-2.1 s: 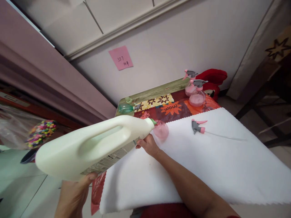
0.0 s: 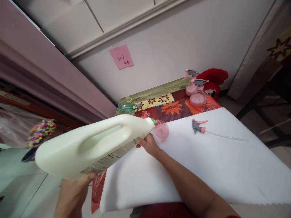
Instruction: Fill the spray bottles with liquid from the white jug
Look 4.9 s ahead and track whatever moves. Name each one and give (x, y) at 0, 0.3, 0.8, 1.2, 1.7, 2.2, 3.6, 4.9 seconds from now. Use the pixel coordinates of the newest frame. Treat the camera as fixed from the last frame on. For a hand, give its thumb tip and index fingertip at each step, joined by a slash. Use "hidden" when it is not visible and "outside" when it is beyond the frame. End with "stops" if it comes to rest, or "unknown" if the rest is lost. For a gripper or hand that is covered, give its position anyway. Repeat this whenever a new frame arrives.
white plastic jug: (95, 147) (96, 146) (96, 146) (95, 146) (95, 146) (94, 146) (106, 149) (106, 143)
left hand: (100, 167)/(87, 145) (99, 167)/(86, 144) (100, 167)/(85, 144) (99, 167)/(84, 143) (100, 166)/(82, 142) (99, 166)/(83, 144) (103, 169)/(100, 154) (139, 163)/(138, 159)
right hand: (135, 141)/(136, 140) (135, 141)/(136, 140) (136, 140)/(136, 140) (135, 141)/(136, 140) (135, 141)/(135, 140) (135, 141)/(136, 141) (132, 144)/(133, 135) (110, 156)/(114, 131)

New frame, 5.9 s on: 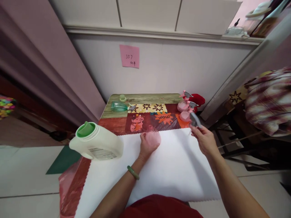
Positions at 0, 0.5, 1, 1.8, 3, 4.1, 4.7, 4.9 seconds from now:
pink and grey spray head with tube: (196, 121) (193, 106) (185, 109) (163, 122) (165, 124) stops
right hand: (191, 127)/(191, 125) (189, 112)/(186, 110) (179, 117)/(177, 115) (161, 130)/(157, 127) (163, 131)/(159, 128) (162, 131)/(159, 130) (162, 130)/(158, 131) (162, 131)/(159, 128)

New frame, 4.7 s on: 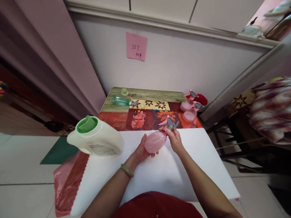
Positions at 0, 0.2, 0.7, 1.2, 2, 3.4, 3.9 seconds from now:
pink spray bottle body: (155, 142) (155, 141) (155, 142) (154, 141) (155, 142) (162, 142) (163, 145)
pink and grey spray head with tube: (170, 124) (170, 124) (170, 124) (168, 123) (169, 123) (184, 123) (186, 128)
left hand: (146, 134)/(160, 139) (145, 134)/(159, 139) (145, 134)/(160, 139) (144, 133)/(160, 139) (146, 133)/(161, 140) (170, 165)/(164, 153) (154, 135)/(163, 136)
right hand: (167, 130)/(163, 130) (167, 130)/(163, 127) (167, 131)/(162, 131) (165, 131)/(159, 127) (171, 126)/(164, 130) (177, 124)/(172, 128) (175, 131)/(173, 134)

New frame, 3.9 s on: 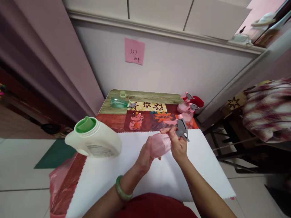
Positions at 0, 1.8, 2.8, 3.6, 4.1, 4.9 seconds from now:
pink spray bottle body: (160, 145) (191, 127) (192, 129) stops
pink and grey spray head with tube: (180, 127) (200, 116) (201, 119) stops
left hand: (151, 136)/(160, 136) (152, 155)/(154, 143) (153, 136)/(151, 129) (136, 106)/(134, 102) (136, 105)/(133, 101) unknown
right hand: (171, 131)/(168, 133) (196, 119)/(197, 120) (162, 138)/(162, 142) (158, 140)/(162, 143) (158, 139)/(161, 143) (161, 139)/(163, 143)

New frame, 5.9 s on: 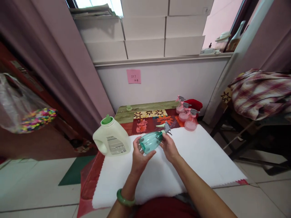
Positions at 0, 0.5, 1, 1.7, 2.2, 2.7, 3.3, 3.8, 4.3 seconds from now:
green spray bottle body: (151, 142) (156, 151) (155, 150) (152, 151) (151, 139) (153, 137) (155, 135) stops
green and grey spray head with tube: (165, 128) (173, 133) (173, 132) (193, 122) (181, 132) (179, 136) (178, 138) stops
left hand: (154, 151)/(141, 137) (156, 159)/(146, 146) (148, 153)/(147, 143) (142, 147)/(154, 156) (154, 147)/(148, 137) unknown
right hand: (163, 131)/(160, 133) (165, 129)/(165, 137) (165, 130)/(164, 135) (189, 116)/(186, 123) (177, 134)/(182, 134) (180, 136)/(183, 138) (168, 150)/(167, 144) (117, 146)/(127, 123) (113, 143)/(118, 131)

